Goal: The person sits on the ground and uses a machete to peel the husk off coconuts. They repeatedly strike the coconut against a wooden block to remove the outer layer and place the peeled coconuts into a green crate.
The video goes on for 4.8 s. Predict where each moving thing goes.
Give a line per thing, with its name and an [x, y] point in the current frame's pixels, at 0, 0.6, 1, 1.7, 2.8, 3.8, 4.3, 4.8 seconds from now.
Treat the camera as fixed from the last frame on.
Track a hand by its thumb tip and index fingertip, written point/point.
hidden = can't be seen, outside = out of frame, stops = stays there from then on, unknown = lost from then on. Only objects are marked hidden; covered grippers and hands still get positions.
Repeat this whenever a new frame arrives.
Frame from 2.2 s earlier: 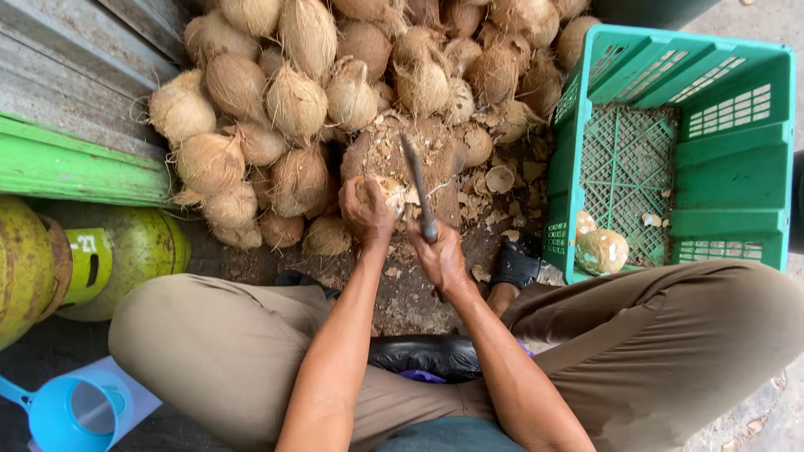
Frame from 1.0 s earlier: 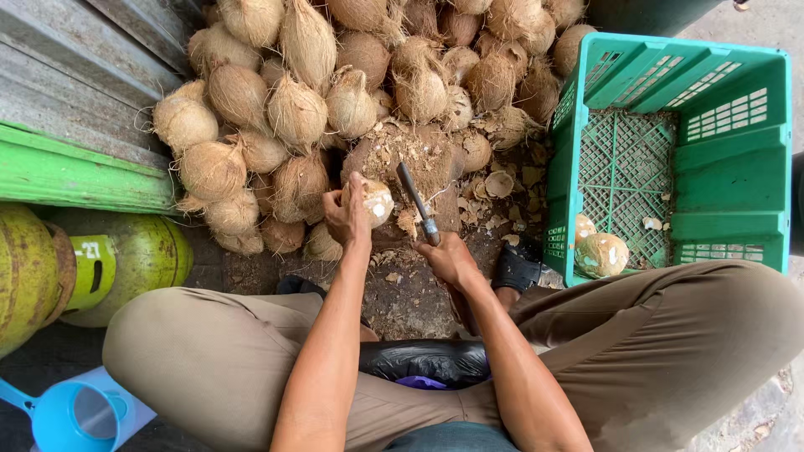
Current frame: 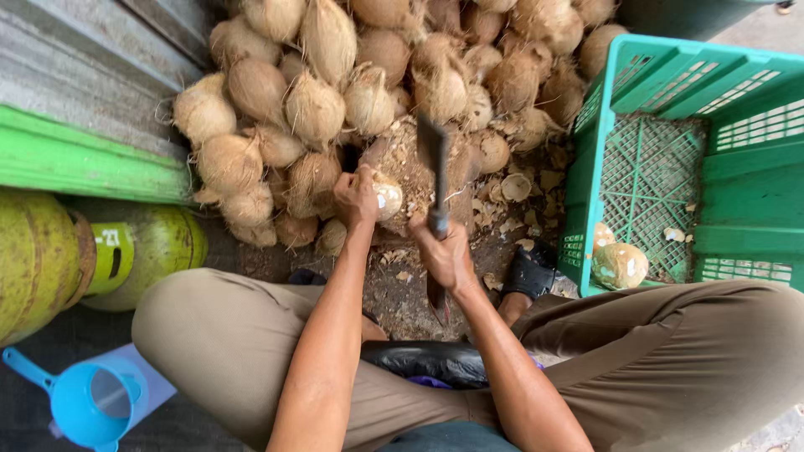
cleaver with wooden handle: [438, 213] [421, 219] [420, 220] [430, 220] [426, 224] [434, 220] [425, 231] [445, 226]
left hand: [362, 168]/[364, 188] [369, 162]/[368, 179] [365, 166]/[364, 185] [364, 168]/[365, 176] [377, 180]/[370, 184] [369, 171]/[360, 187] [384, 176]/[370, 189] [384, 180]/[372, 191]
right hand: [415, 227]/[422, 247] [407, 225]/[419, 244] [405, 229]/[418, 248] [412, 229]/[424, 246] [419, 236]/[431, 254] [421, 227]/[433, 247] [422, 233]/[427, 249] [435, 246]/[448, 255]

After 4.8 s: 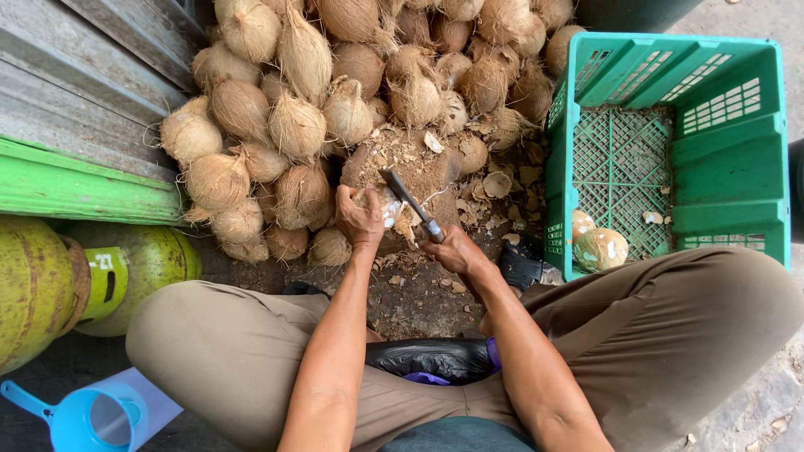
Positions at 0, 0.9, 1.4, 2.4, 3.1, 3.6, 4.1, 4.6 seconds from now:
right hand: [421, 245]/[435, 253] [417, 233]/[424, 246] [413, 243]/[419, 254] [408, 233]/[421, 249] [406, 237]/[416, 250] [415, 240]/[424, 251] [408, 235]/[421, 249] [420, 228]/[428, 242]

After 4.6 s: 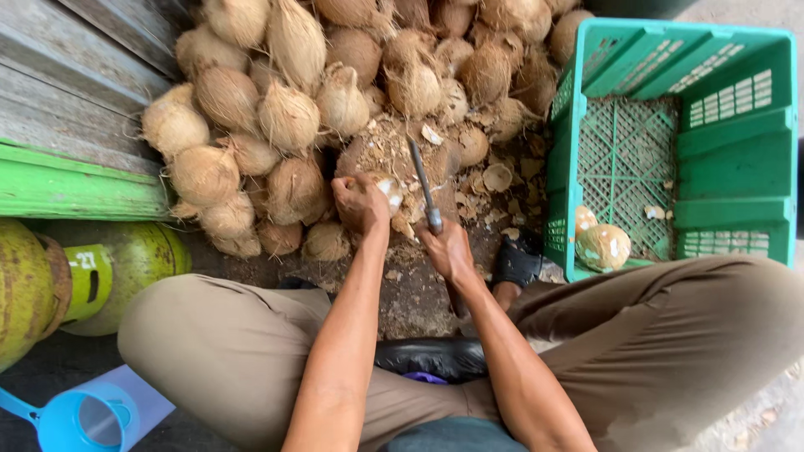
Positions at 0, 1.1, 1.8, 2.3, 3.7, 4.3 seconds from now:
left hand: [357, 173]/[357, 183] [349, 171]/[349, 186] [369, 165]/[358, 174] [369, 164]/[355, 182] [364, 166]/[367, 189] [377, 165]/[372, 182]
right hand: [424, 227]/[432, 242] [416, 238]/[421, 251] [411, 241]/[421, 255] [413, 241]/[420, 255] [420, 233]/[425, 247] [439, 235]/[450, 249]

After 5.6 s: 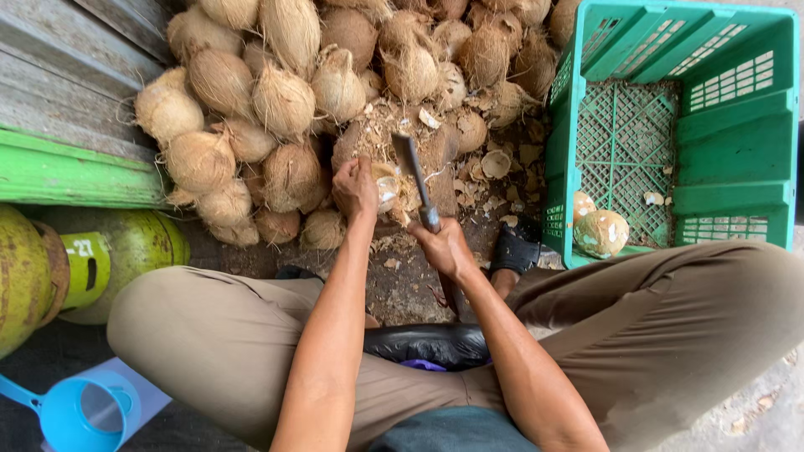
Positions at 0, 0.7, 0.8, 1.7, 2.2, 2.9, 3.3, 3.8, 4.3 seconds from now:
left hand: [365, 164]/[369, 174] [371, 164]/[370, 169] [372, 158]/[371, 166] [375, 165]/[372, 176] [373, 165]/[368, 170] [375, 165]/[368, 171] [376, 164]/[368, 169] [372, 169]/[360, 181] [370, 169]/[353, 164]

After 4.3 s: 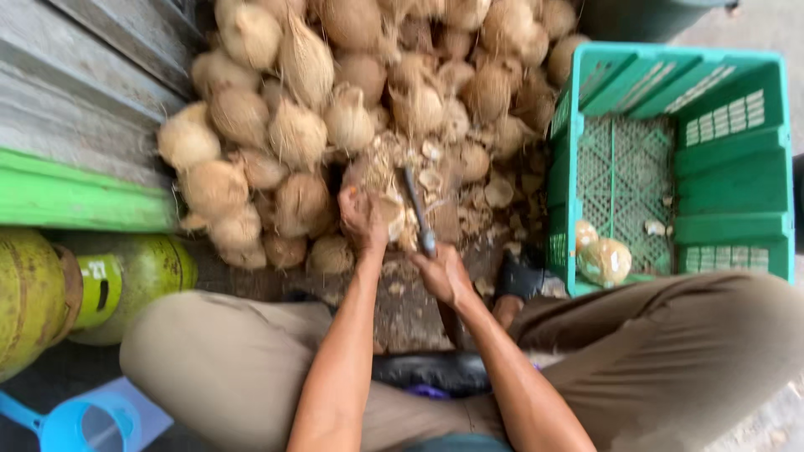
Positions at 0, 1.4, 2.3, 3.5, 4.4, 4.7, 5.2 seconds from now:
cleaver with wooden handle: [426, 236] [417, 235] [436, 230] [506, 180] [488, 198] [409, 236] [420, 227]
partly shelled coconut: [386, 215] [380, 205] [376, 202] [371, 192] [335, 167] [338, 175] [373, 199]
left hand: [373, 182]/[355, 177] [358, 184]/[353, 188] [360, 176]/[352, 179] [376, 173]/[338, 167] [329, 146]/[297, 144] [346, 153]/[310, 148] [387, 183]/[356, 168]
right hand: [409, 243]/[419, 256] [408, 239]/[420, 259] [424, 245]/[443, 253] [482, 197]/[488, 209] [467, 210]/[471, 224] [398, 250]/[412, 260] [411, 237]/[421, 246]

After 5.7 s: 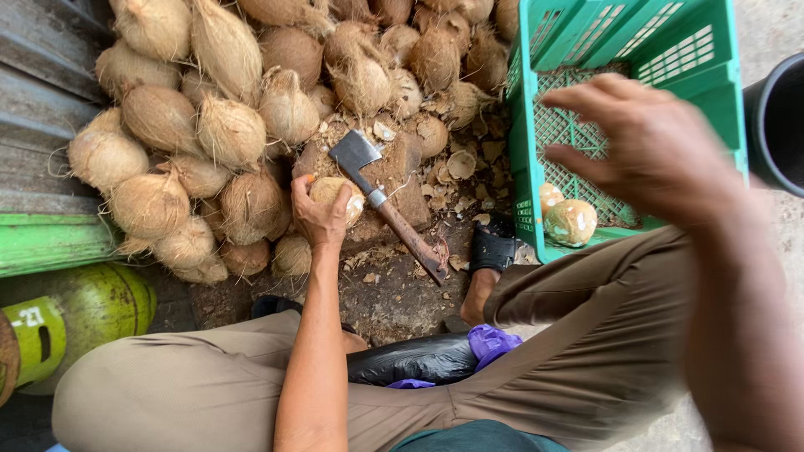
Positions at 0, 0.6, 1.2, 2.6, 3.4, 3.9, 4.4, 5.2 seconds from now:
cleaver with wooden handle: [378, 200] [378, 200] [378, 200] [378, 200] [373, 157] [411, 186] [380, 219] [371, 203]
partly shelled coconut: [337, 201] [340, 206] [208, 299] [329, 198] [314, 183] [322, 194] stops
peeled coconut with white patches: [570, 222] [575, 223] [297, 183] outside stops
left hand: [346, 184]/[314, 175] [332, 182]/[313, 180] [299, 161]/[295, 87] outside [327, 178]/[296, 161] [315, 172]/[306, 169] [321, 169]/[310, 182] [314, 165]/[307, 180]
right hand: [565, 164]/[568, 112] [564, 238]/[584, 195] [405, 191]/[327, 67] [316, 208]/[330, 169] [369, 193]/[374, 176] [396, 219]/[407, 221] [374, 236]/[391, 230] [367, 223]/[381, 201]

